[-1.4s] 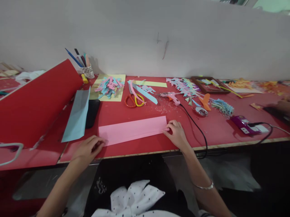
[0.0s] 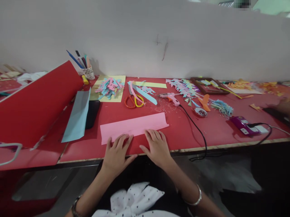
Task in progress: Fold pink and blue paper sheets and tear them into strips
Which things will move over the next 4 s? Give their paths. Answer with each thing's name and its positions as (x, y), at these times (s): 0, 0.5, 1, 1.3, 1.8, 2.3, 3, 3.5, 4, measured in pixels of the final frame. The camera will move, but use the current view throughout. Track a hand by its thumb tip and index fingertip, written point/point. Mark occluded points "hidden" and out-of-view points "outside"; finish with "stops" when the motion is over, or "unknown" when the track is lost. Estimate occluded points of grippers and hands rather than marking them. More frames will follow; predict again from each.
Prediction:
pink paper sheet: (134, 127) (134, 127) (135, 125) (134, 126) (130, 126) (132, 126) (131, 128) (131, 129) (118, 133)
left hand: (135, 152)/(132, 136) (117, 156)/(116, 139) (117, 150)/(115, 138) (135, 136)/(137, 133) (129, 136)/(128, 138) (135, 139)/(137, 136) (139, 139)/(141, 140) (137, 139)/(138, 141) (144, 138)/(144, 139)
right hand: (140, 145)/(142, 131) (159, 137)/(160, 127) (159, 137)/(157, 128) (149, 133)/(145, 131) (156, 135)/(156, 137) (161, 135)/(160, 138) (160, 138)/(159, 142) (176, 136)/(173, 138) (149, 137)/(150, 140)

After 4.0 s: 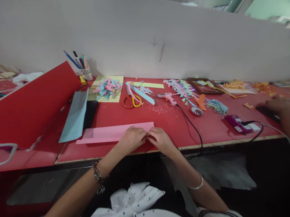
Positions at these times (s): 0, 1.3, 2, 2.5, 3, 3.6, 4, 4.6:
pink paper sheet: (116, 133) (138, 128) (138, 128) (137, 128) (138, 142) (138, 134) (138, 125) (145, 123)
left hand: (142, 137)/(143, 138) (114, 137)/(113, 138) (129, 137)/(126, 140) (111, 141)/(109, 145) (120, 168)/(118, 166) (133, 112)/(135, 113) (127, 109)/(127, 108) (123, 113)/(123, 117)
right hand: (147, 137)/(148, 139) (154, 134)/(153, 135) (163, 132)/(165, 136) (171, 131)/(169, 132) (164, 120)/(160, 121) (142, 98)/(138, 95) (137, 104)/(134, 102) (136, 114)/(136, 118)

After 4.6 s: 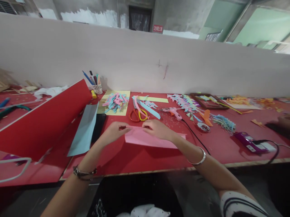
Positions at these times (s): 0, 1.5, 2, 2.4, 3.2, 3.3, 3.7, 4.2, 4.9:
pink paper sheet: (152, 139) (160, 147) (158, 151) (158, 152) (160, 155) (160, 154) (160, 155) stops
left hand: (132, 128)/(130, 131) (138, 137)/(140, 137) (135, 135)/(134, 132) (133, 136)/(132, 136) (129, 137)/(131, 136) stops
right hand: (143, 129)/(142, 132) (136, 133)/(142, 132) (138, 129)/(140, 132) (135, 133)/(138, 134) (135, 130)/(136, 133) (134, 131)/(136, 133) (134, 131)/(135, 133) (134, 132)/(136, 133) (135, 133)/(138, 133)

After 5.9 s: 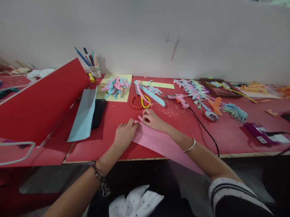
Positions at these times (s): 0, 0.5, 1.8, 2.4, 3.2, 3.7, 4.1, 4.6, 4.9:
pink paper sheet: (163, 145) (162, 145) (163, 142) (162, 142) (162, 141) (162, 142) (161, 141) (160, 140) (159, 140)
narrow pink paper strip: (141, 119) (145, 119) (143, 122) (149, 119) (146, 119) (150, 119) (150, 120) (153, 117) (154, 120)
left hand: (132, 127)/(136, 124) (133, 127)/(136, 124) (134, 134)/(138, 127) (134, 134)/(138, 127) (134, 140)/(138, 131) (133, 141)/(137, 131) (133, 142)/(136, 131) stops
right hand: (142, 120)/(146, 123) (144, 124)/(148, 125) (145, 125)/(147, 128) (147, 124)/(151, 126) (149, 125)/(151, 128) (149, 128)/(152, 126) (151, 127)/(155, 129) (154, 122)/(158, 126) (155, 127)/(158, 130)

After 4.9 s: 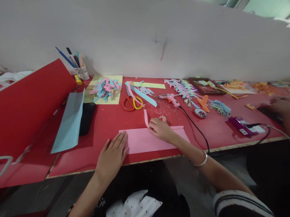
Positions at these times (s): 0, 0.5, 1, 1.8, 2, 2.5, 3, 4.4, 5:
pink paper sheet: (152, 141) (152, 141) (152, 141) (151, 141) (150, 141) (150, 141) (145, 139) (143, 140) (143, 140)
narrow pink paper strip: (147, 121) (148, 119) (146, 120) (151, 119) (151, 118) (150, 117) (157, 111) (154, 109) (156, 106)
left hand: (125, 147)/(127, 135) (125, 147)/(127, 135) (125, 147)/(127, 135) (124, 147)/(126, 135) (123, 148)/(125, 136) (122, 148)/(124, 136) (118, 148)/(120, 137) (113, 152)/(116, 136) (112, 153)/(114, 136)
right hand: (149, 128)/(151, 131) (151, 123)/(153, 126) (153, 126)/(156, 130) (158, 128)/(161, 130) (158, 126)/(160, 130) (158, 124)/(161, 128) (158, 128)/(161, 127) (160, 126)/(162, 129) (161, 120)/(163, 123)

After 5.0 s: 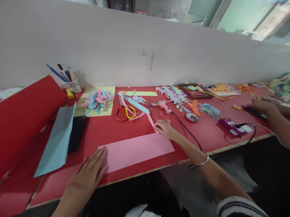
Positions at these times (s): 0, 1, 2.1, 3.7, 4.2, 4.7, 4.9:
pink paper sheet: (136, 150) (131, 153) (122, 159) (126, 155) (98, 136) (77, 123) (79, 116)
left hand: (104, 169)/(106, 150) (107, 164)/(108, 146) (141, 157)/(145, 144) (93, 169)/(111, 152) unknown
right hand: (154, 127)/(156, 131) (152, 135)/(154, 137) (152, 132)/(154, 134) (159, 126)/(161, 131) stops

